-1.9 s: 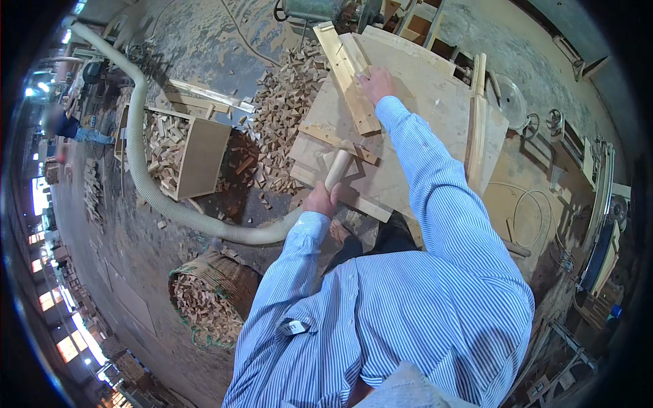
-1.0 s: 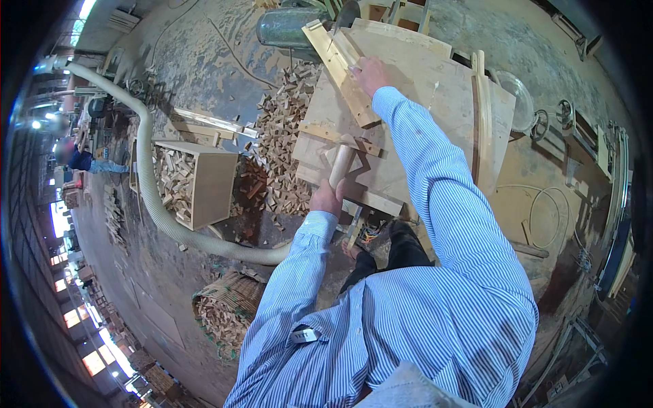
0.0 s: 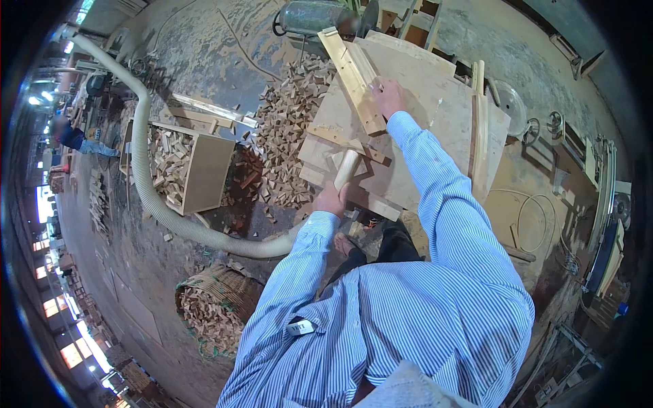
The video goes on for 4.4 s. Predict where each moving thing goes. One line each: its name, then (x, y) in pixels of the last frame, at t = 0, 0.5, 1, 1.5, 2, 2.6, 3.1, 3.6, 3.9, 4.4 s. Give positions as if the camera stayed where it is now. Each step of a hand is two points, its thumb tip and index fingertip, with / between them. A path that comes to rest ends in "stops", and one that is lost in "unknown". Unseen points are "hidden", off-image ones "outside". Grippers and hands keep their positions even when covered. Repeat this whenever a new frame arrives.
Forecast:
plywood sliding saw table with handle: (405, 122) (406, 117) (413, 99) (414, 111) (405, 126) (408, 114) (417, 101) (408, 117) (401, 125) (403, 121)
short wooden strip: (364, 66) (360, 55) (369, 43) (378, 49) (362, 67) (363, 49) (368, 40) (368, 53) (362, 66) (355, 52)
left hand: (347, 184)/(333, 190) (349, 182)/(335, 189) (356, 160)/(341, 165) (352, 170)/(335, 175) (345, 191)/(331, 195) (351, 178)/(336, 184) (356, 159)/(341, 165) (350, 178)/(335, 182) (347, 189)/(332, 193) (349, 188)/(334, 193)
right hand: (373, 87)/(378, 82) (367, 72)/(372, 65) (374, 55)/(379, 51) (384, 67)/(389, 63) (368, 83)/(373, 75) (366, 64)/(371, 56) (371, 52)/(377, 47) (375, 69)/(381, 66) (365, 81)/(373, 81) (359, 65)/(366, 67)

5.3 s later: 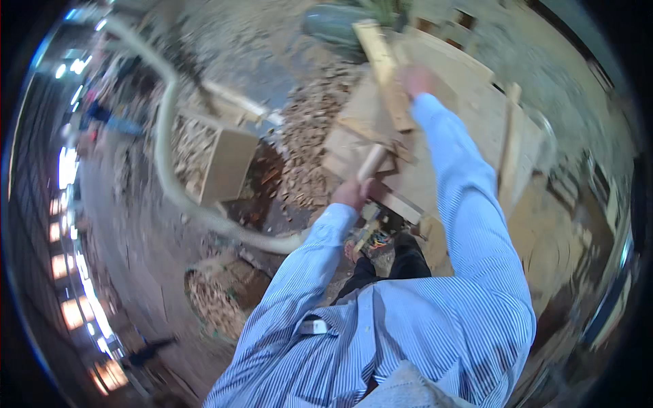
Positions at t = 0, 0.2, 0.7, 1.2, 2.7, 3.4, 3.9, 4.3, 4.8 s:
plywood sliding saw table with handle: (426, 124) (425, 135) (422, 144) (422, 144) (417, 168) (420, 162) (427, 165) stops
short wooden strip: (402, 61) (429, 87) (299, 224) (291, 299) hidden hidden hidden hidden hidden
left hand: (372, 180)/(357, 182) (373, 183)/(359, 185) (300, 222)/(311, 219) (290, 293)/(294, 293) (316, 260)/(297, 245) (327, 244)/(317, 239) (326, 245)/(316, 240) (324, 243)/(316, 238) (330, 241)/(326, 236)
right hand: (401, 71)/(408, 74) (419, 88)/(421, 91) (310, 230)/(311, 229) (303, 246)/(309, 233) (351, 251)/(352, 236) (402, 257)/(406, 240) (400, 256)/(405, 241) (398, 256)/(404, 239) (393, 235)/(400, 218)

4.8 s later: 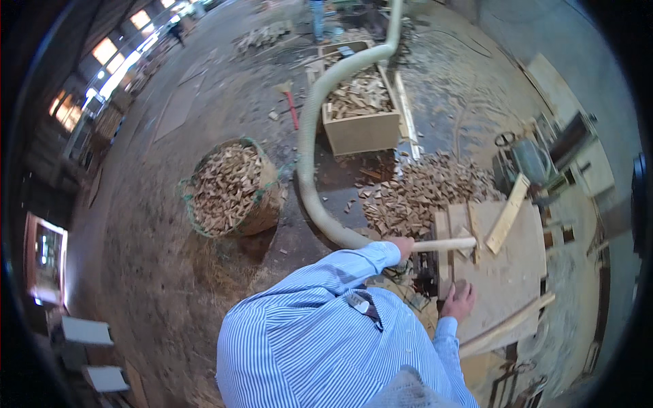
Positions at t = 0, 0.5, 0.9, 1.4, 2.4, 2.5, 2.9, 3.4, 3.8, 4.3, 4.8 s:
long curved wooden strip: (500, 330) (500, 330) (500, 330) (500, 330) (500, 330) (500, 330) (500, 330) (500, 330) (503, 315) (502, 263) (498, 240)
left hand: (408, 252)/(408, 246) (410, 257)/(411, 249) (410, 255)/(410, 249) (399, 258)/(392, 255) (336, 236)/(328, 244) (344, 225)/(336, 225) (418, 230)/(416, 217) (428, 249)/(423, 241) stops
right hand: (453, 288)/(468, 283) (452, 288)/(470, 283) (452, 290)/(471, 283) (452, 289)/(471, 283) (450, 290)/(469, 284) (450, 289)/(469, 284) (450, 289)/(468, 284) (486, 317)/(498, 323) (490, 319)/(494, 325) (501, 261)/(503, 266) (499, 238)/(501, 238)

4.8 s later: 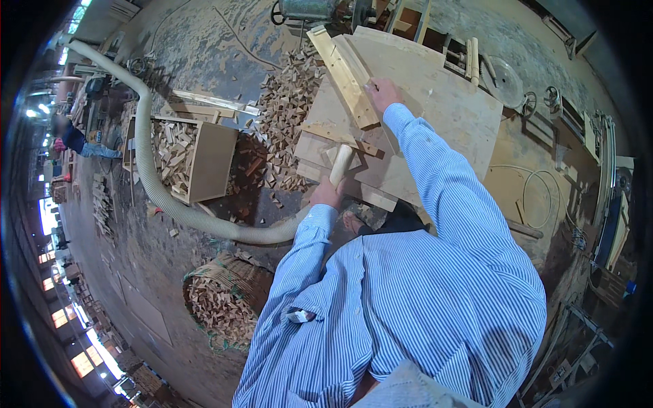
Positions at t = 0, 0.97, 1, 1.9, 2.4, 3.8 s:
plywood sliding saw table with handle: (398, 117) (414, 78) (414, 77) (403, 99) stops
long curved wooden strip: (371, 88) (384, 47) (383, 46) (373, 67) (367, 56) (373, 61)
left hand: (343, 181)/(328, 185) (360, 132)/(344, 136) (361, 130)/(345, 135) (353, 159)/(336, 165) (353, 162)/(338, 165) (354, 156)/(338, 160)
right hand: (369, 86)/(371, 82) (380, 46)/(382, 46) (381, 45)/(383, 45) (381, 78)/(385, 77) (371, 61)/(375, 62) (381, 72)/(385, 70)

